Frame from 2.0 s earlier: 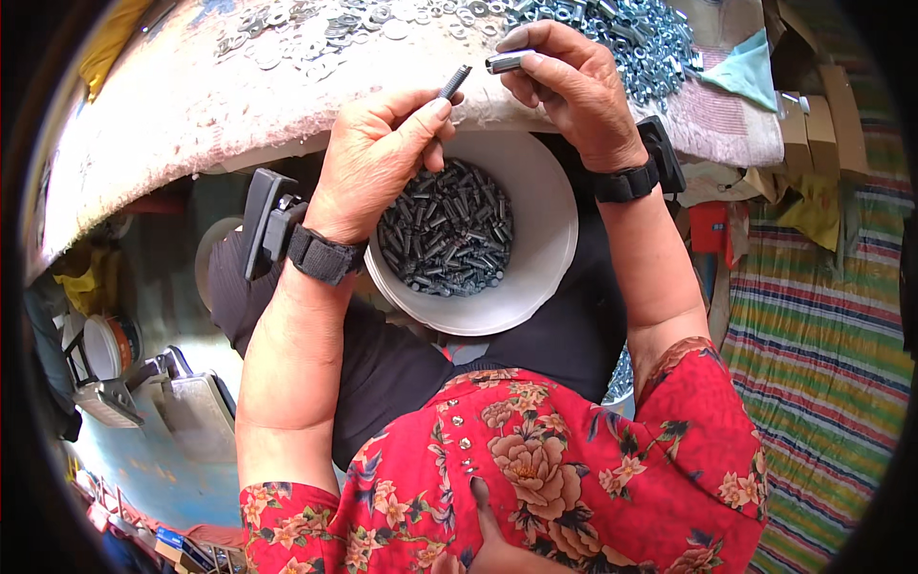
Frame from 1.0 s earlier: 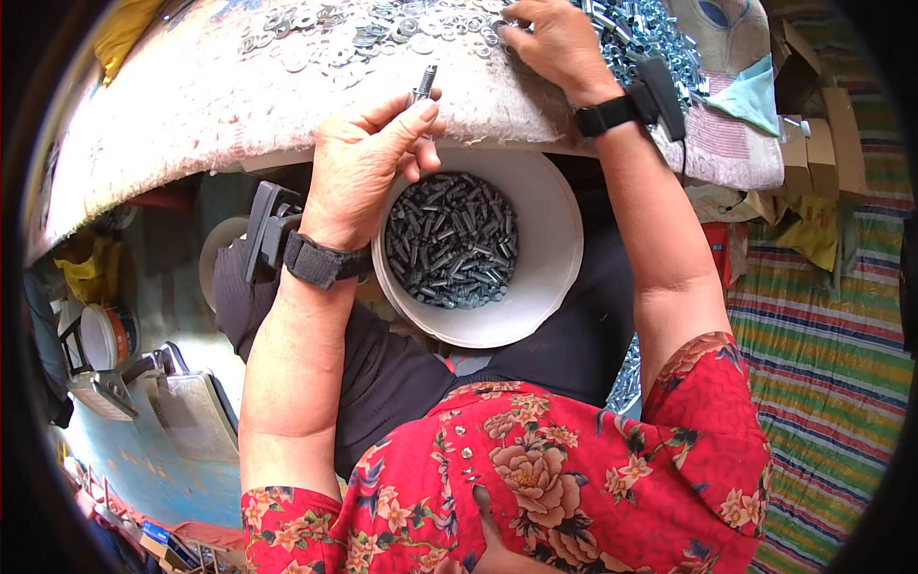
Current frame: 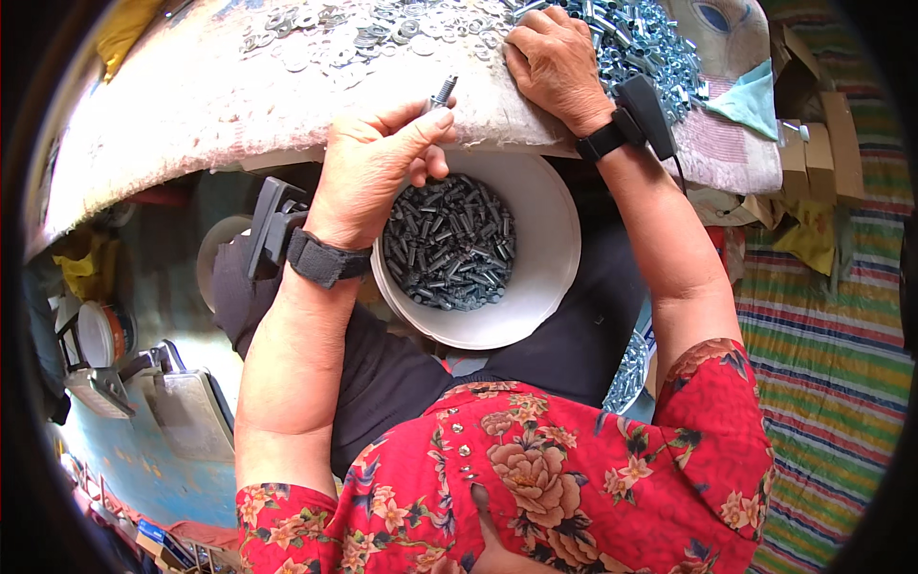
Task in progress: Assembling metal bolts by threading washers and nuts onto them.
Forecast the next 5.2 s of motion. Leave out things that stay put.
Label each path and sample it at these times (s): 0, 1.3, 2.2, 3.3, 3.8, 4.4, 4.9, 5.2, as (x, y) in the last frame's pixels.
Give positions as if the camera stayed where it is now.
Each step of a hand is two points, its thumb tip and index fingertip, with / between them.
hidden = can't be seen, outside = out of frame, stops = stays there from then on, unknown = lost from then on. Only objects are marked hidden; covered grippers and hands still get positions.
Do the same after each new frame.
threaded steel bolt: (445, 92) (493, 112) (479, 95) (484, 137) (466, 71) (522, 203) hidden hidden
steel anchor sleeve: (439, 102) (487, 116) (471, 105) (472, 140) (462, 78) hidden hidden hidden
flat steel washer: hidden (513, 105) (476, 101) (496, 135) (469, 67) hidden hidden hidden
steel hex nut: hidden hidden hidden (506, 132) (474, 58) (534, 202) hidden hidden
left hand: (441, 116)/(452, 106) (489, 131)/(497, 101) (465, 113)/(480, 115) (487, 151)/(490, 134) (455, 92)/(468, 88) (510, 213)/(516, 185) (412, 84)/(425, 79) (410, 84)/(423, 79)
right hand: (505, 42)/(512, 35) (535, 92)/(510, 75) (529, 56)/(541, 52) (508, 120)/(510, 73) (463, 332)/(422, 272) (522, 165)/(549, 184) outside outside

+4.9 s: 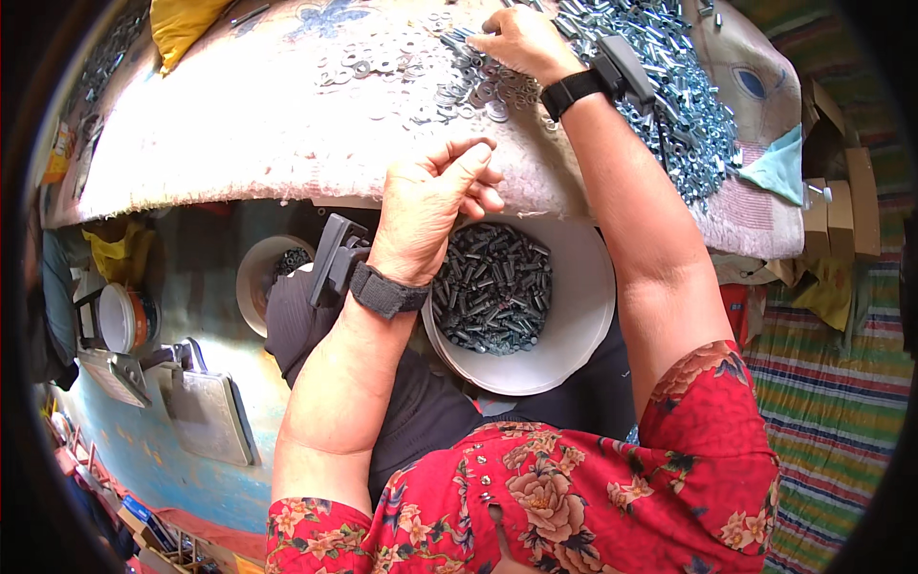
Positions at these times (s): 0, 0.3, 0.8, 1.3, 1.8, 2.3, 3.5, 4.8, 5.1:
bunch of steel bolts: hidden (465, 46) (502, 10) (501, 15) (511, 23) (558, 53) (472, 168) (453, 162) (487, 185)
threaded steel bolt: hidden hidden hidden hidden hidden hidden hidden (512, 141) (548, 178)
steel anchor sleeve: hidden hidden hidden hidden hidden hidden hidden (579, 82) (595, 164)
left hand: (487, 153)/(495, 146) (485, 153)/(494, 146) (492, 147)/(501, 145) (486, 144)/(500, 144) (490, 140)/(506, 143) (483, 121)/(501, 130) (507, 163)/(517, 174) (496, 163)/(513, 165) (529, 198)/(544, 198)
right hand: (489, 33)/(495, 31) (472, 47)/(480, 44) (501, 27)/outside (502, 32)/(497, 26) (509, 5)/(509, 10) (538, 29)/(534, 30) (515, 138)/(478, 123) (595, 87)/(581, 62) (608, 175)/(616, 117)

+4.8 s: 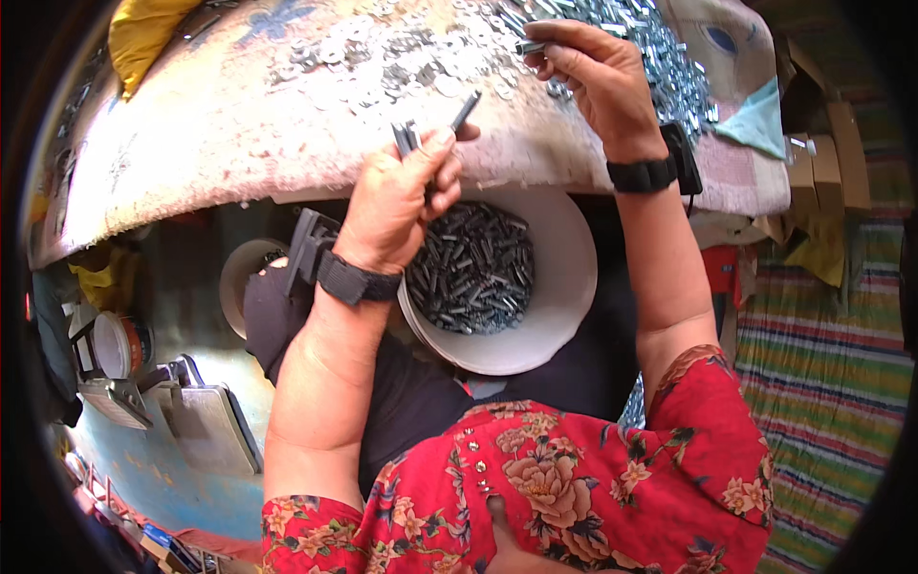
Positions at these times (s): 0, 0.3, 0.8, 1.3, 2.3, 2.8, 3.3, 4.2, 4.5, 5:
bunch of steel bolts: (406, 141) (443, 159) (459, 181) (355, 139) (362, 140) (430, 151) (448, 151) (361, 142) (366, 138) (367, 136)
threaded steel bolt: (465, 112) (506, 145) (499, 187) (411, 100) (419, 101) (488, 133) (511, 141) (414, 102) stops
steel anchor sleeve: (532, 46) (554, 125) (518, 181) (407, 112) (415, 115) (481, 140) (507, 145) (412, 114) stops
flat steel washer: hidden hidden hidden hidden hidden (512, 117) (523, 133) (416, 97) stops
left hand: (449, 135)/(469, 137) (487, 167)/(505, 167) (501, 195)/(513, 182) (399, 127)/(417, 125) (402, 128)/(427, 123) (473, 157)/(487, 149) (495, 154)/(510, 149) (402, 127)/(426, 123) (407, 121)/(428, 118) (408, 119)/(430, 120)
right hand: (549, 48)/(532, 25) (569, 136)/(573, 75) (508, 170)/(510, 121) (458, 73)/(471, 69) (482, 68)/(486, 61) (521, 112)/(497, 102) (540, 119)/(526, 119) (453, 45)/(454, 34) (468, 65)/(472, 51) (484, 91)/(492, 81)

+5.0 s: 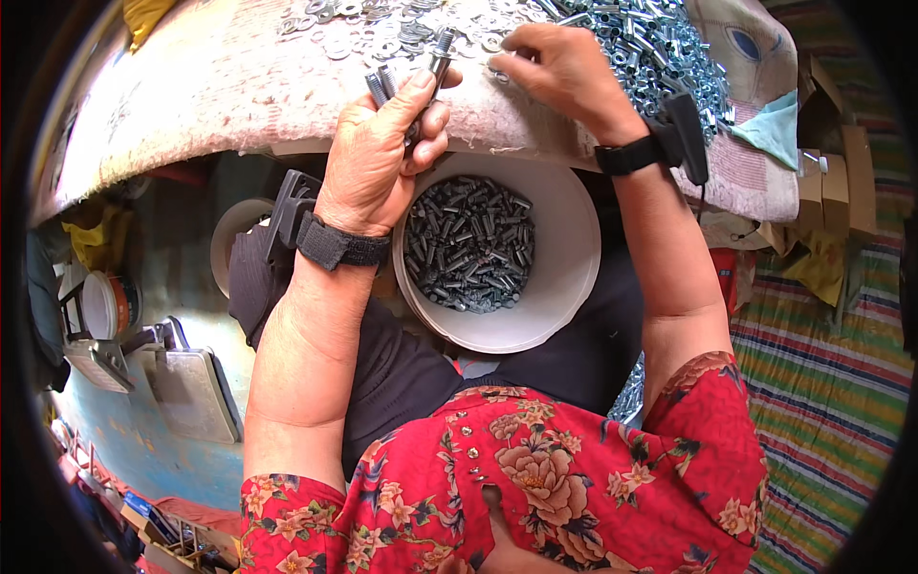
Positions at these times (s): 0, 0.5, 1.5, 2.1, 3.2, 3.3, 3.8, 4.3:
bunch of steel bolts: (382, 88) (430, 94) (506, 130) (540, 197) (500, 168) (493, 156) (487, 146) (462, 131)
threaded steel bolt: (440, 55) (503, 82) (572, 150) (599, 217) hidden hidden hidden hidden
steel anchor sleeve: (438, 66) (494, 90) (561, 152) (587, 216) hidden hidden hidden hidden
flat steel washer: (442, 53) (503, 82) (574, 150) (603, 217) hidden hidden hidden hidden
steel hex nut: hidden (528, 64) (596, 141) (626, 219) hidden hidden hidden hidden
steel anchor sleeve: hidden hidden hidden hidden hidden hidden (567, 77) (543, 149)
left hand: (427, 73)/(449, 77) (477, 102)/(497, 98) (545, 148)/(554, 153) (577, 216)/(575, 225) (530, 181)/(532, 177) (525, 172)/(529, 170) (517, 164)/(526, 161) (485, 168)/(498, 156)
right hand: (505, 60)/(513, 51) (538, 81)/(521, 48) (599, 159)/(590, 133) (685, 154)/(645, 161) (608, 65)/(606, 59) (600, 49)/(589, 43) (590, 87)/(584, 72) (551, 156)/(548, 133)

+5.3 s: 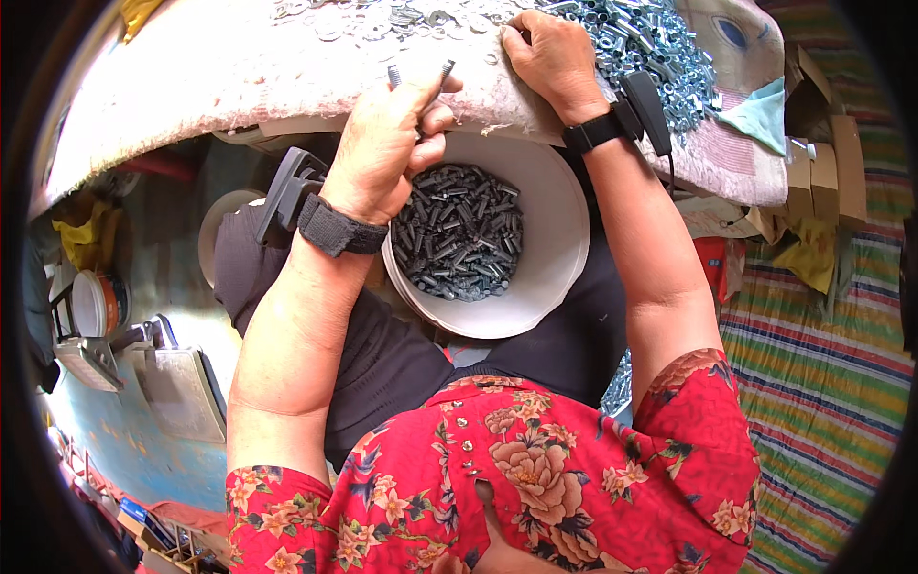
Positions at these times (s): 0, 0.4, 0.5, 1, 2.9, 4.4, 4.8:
bunch of steel bolts: (394, 77) (389, 76) (387, 77) (391, 75) (442, 70) (497, 129) (504, 152)
threaded steel bolt: (442, 76) (436, 75) (435, 77) (443, 79) (505, 85) (527, 161) hidden
steel anchor sleeve: (433, 90) (427, 94) (427, 96) (435, 93) (488, 97) hidden hidden
steel hex nut: hidden hidden hidden hidden (522, 77) (540, 166) hidden
left hand: (433, 63)/(457, 79) (425, 68)/(445, 81) (426, 67)/(444, 81) (428, 62)/(454, 79) (482, 78)/(497, 66) (516, 132)/(525, 125) (523, 149)/(515, 140)
right hand: (505, 32)/(514, 29) (495, 12)/(505, 16) (483, 20)/(494, 20) (488, 8)/(493, 8) (532, 87)/(525, 57) (522, 162)/(544, 169) (587, 39)/(590, 38)

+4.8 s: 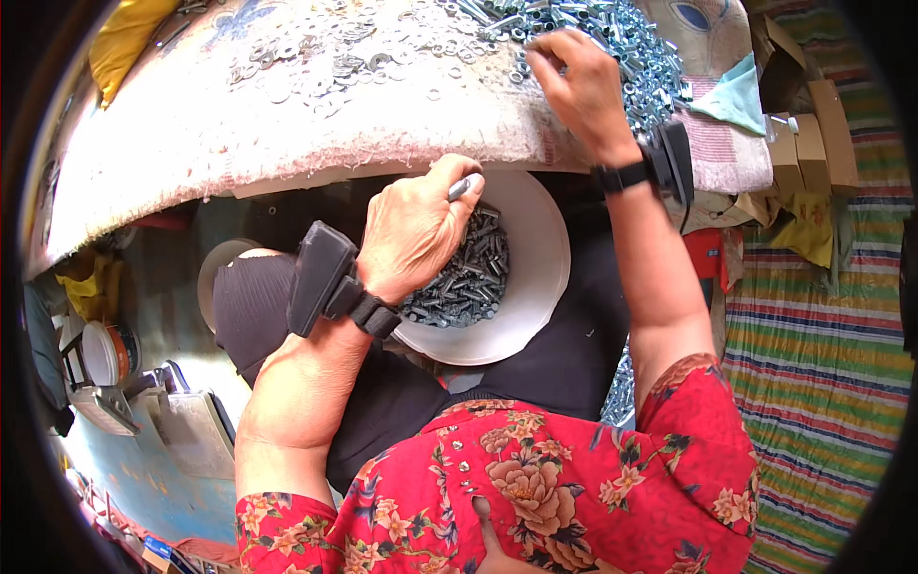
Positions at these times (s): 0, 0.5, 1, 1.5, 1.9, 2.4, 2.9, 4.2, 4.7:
bunch of steel bolts: (459, 188) (391, 150) (401, 147) (349, 135) (342, 135) (315, 128) (329, 134) (348, 126) (369, 143)
left hand: (476, 182)/(470, 173) (426, 146)/(446, 143) (434, 138)/(453, 149) (377, 115)/(388, 143) (329, 102)/(361, 105) (346, 97)/(352, 127) (346, 95)/(370, 93) (375, 108)/(391, 107) (416, 143)/(424, 148)
right hand: (531, 56)/(535, 53) (523, 33)/(515, 24) (483, 21)/(489, 19) (472, 13)/(498, 15) outside/(431, 7) outside (411, 17)/(431, 33) outside (458, 91)/(457, 88)

